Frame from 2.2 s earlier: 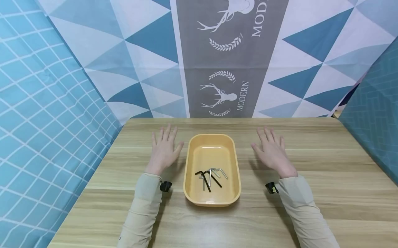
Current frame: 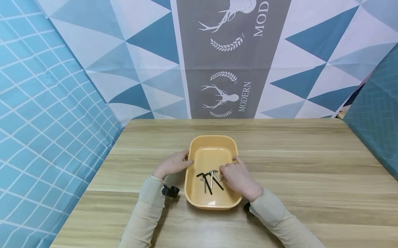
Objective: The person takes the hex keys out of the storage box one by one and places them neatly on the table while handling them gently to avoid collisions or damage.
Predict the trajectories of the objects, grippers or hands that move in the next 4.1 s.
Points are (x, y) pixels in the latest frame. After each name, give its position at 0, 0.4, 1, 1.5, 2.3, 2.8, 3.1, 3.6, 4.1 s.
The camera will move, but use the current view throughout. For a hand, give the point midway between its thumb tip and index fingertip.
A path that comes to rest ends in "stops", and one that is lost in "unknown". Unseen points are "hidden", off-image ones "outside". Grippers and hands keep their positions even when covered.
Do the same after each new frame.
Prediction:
short silver hex key: hidden (220, 170) (245, 146) (252, 153) (251, 166) (252, 166) (252, 169) hidden hidden
right hand: (220, 179) (217, 172) (243, 149) (251, 155) (248, 166) (249, 166) (248, 162) (238, 157) (224, 167)

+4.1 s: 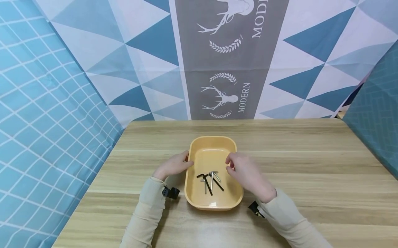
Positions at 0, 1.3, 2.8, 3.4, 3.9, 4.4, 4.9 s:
black hex key: (216, 182) (215, 181) (213, 180) (215, 180) (217, 178) (219, 174) (216, 172)
right hand: (224, 167) (214, 183) (220, 182) (220, 183) (219, 180) (216, 176) (212, 175)

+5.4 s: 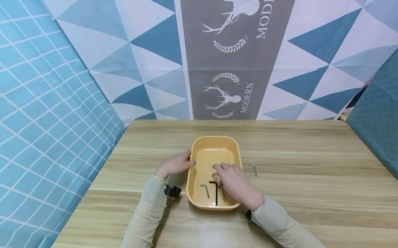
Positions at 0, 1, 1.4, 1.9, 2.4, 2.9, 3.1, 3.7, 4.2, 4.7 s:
black hex key: (227, 165) (243, 148) (256, 150) (261, 158) (260, 163) (263, 164) stops
right hand: (214, 173) (244, 149) (261, 149) (268, 155) (267, 162) (268, 171) stops

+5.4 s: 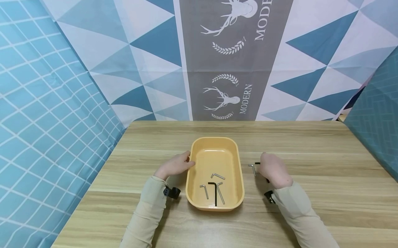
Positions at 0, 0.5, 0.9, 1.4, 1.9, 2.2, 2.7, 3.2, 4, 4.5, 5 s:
black hex key: (216, 192) (216, 192) (216, 192) (216, 192) (216, 197) (216, 195) (212, 190) (212, 184) (241, 162) (257, 159) (266, 164)
right hand: (260, 170) (230, 162) (219, 178) (217, 186) (211, 189) (213, 188) (214, 186) (211, 183) (236, 153) (252, 149) (262, 156)

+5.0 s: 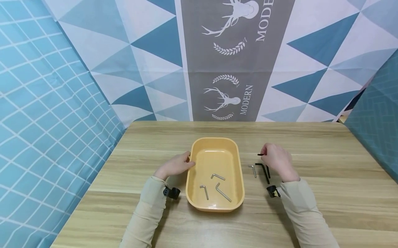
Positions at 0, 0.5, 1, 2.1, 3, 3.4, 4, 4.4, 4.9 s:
black hex key: (267, 165) (271, 170) stops
right hand: (262, 157) (265, 162) (267, 163) (267, 164) (235, 158) (220, 170) (212, 183) (214, 186) (214, 186)

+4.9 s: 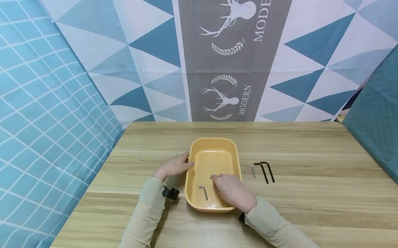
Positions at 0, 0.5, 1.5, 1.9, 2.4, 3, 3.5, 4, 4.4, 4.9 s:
long silver hex key: hidden hidden (222, 169) (229, 158) (243, 149) (258, 150) (266, 153) (271, 161) (276, 168) (276, 169)
right hand: (213, 186) (215, 185) (221, 171) (227, 160) (241, 149) (258, 150) (265, 156) (272, 162) stops

